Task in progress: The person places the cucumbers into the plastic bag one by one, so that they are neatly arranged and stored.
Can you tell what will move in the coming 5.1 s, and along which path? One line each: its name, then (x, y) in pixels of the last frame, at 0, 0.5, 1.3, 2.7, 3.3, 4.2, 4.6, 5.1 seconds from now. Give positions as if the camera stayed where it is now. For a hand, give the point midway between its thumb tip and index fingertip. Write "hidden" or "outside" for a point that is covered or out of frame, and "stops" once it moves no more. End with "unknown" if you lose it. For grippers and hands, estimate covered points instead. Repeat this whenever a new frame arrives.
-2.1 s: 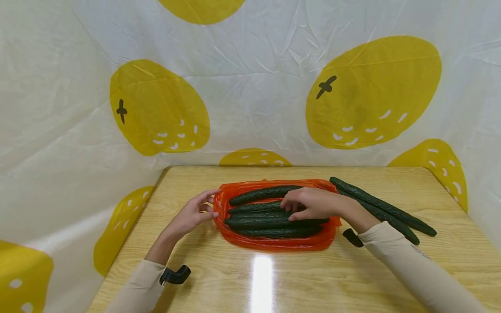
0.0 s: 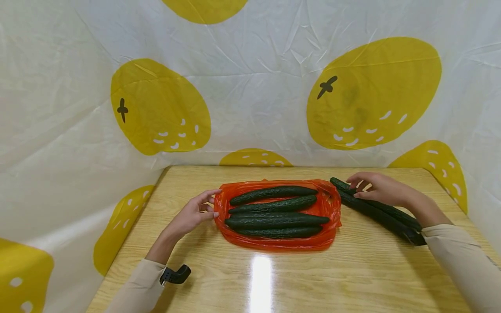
long slender green cucumber: (383, 206) (383, 206) (383, 206) (383, 206) (384, 207) (380, 198) (376, 195) (366, 192)
right hand: (356, 190) (363, 188) (369, 191) (370, 197) (373, 199) (370, 196) (367, 193) (359, 189)

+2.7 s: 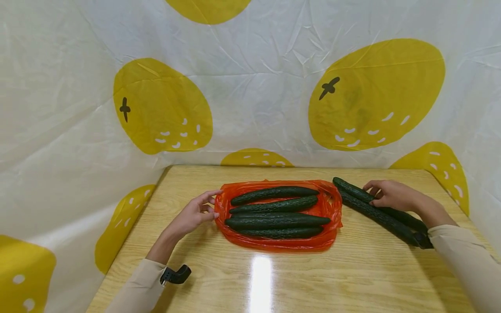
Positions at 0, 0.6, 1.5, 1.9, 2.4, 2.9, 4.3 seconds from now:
long slender green cucumber: (386, 208) (385, 208) (382, 198) (377, 195) (367, 192) (350, 188) (307, 196)
right hand: (371, 198) (374, 200) (371, 197) (368, 194) (360, 190) (344, 188) (306, 197)

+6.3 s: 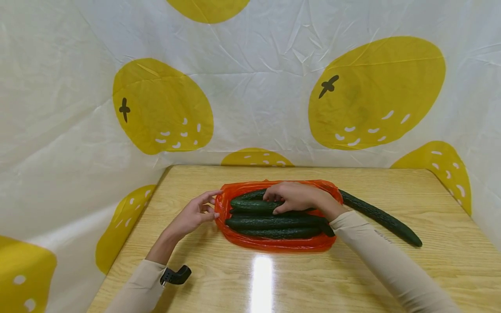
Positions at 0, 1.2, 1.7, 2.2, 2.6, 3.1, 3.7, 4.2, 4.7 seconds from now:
right hand: (273, 209) (294, 203) (313, 201) (331, 199) (343, 197) (355, 199) (364, 201) stops

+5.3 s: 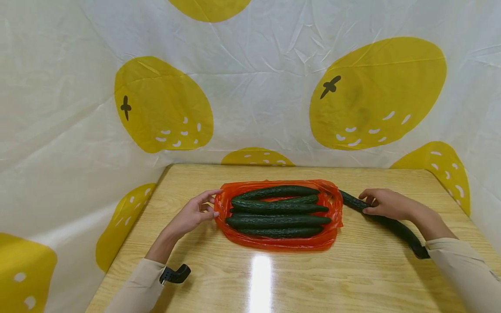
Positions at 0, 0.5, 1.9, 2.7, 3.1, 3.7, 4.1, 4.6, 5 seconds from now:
slightly curved green cucumber: (383, 218) (382, 218) (374, 194) (346, 183) (324, 182) (307, 181) (296, 183) (284, 185) (278, 188)
right hand: (366, 207) (366, 209) (369, 193) (347, 184) (336, 184) (321, 182) (309, 185) (294, 187) (285, 189)

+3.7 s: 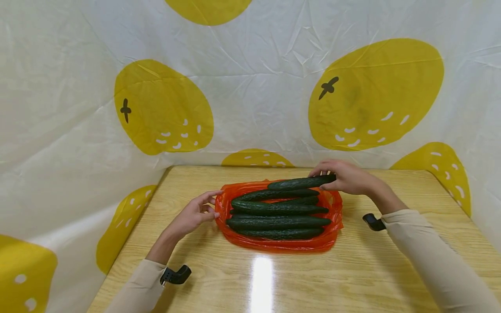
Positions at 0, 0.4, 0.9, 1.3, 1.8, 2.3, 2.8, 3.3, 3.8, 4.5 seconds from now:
slightly curved green cucumber: (306, 183) (295, 185) (283, 186) (278, 190) (274, 193) stops
right hand: (321, 183) (309, 186) (294, 188) (285, 190) (278, 194) (277, 195) (281, 195) (291, 194) stops

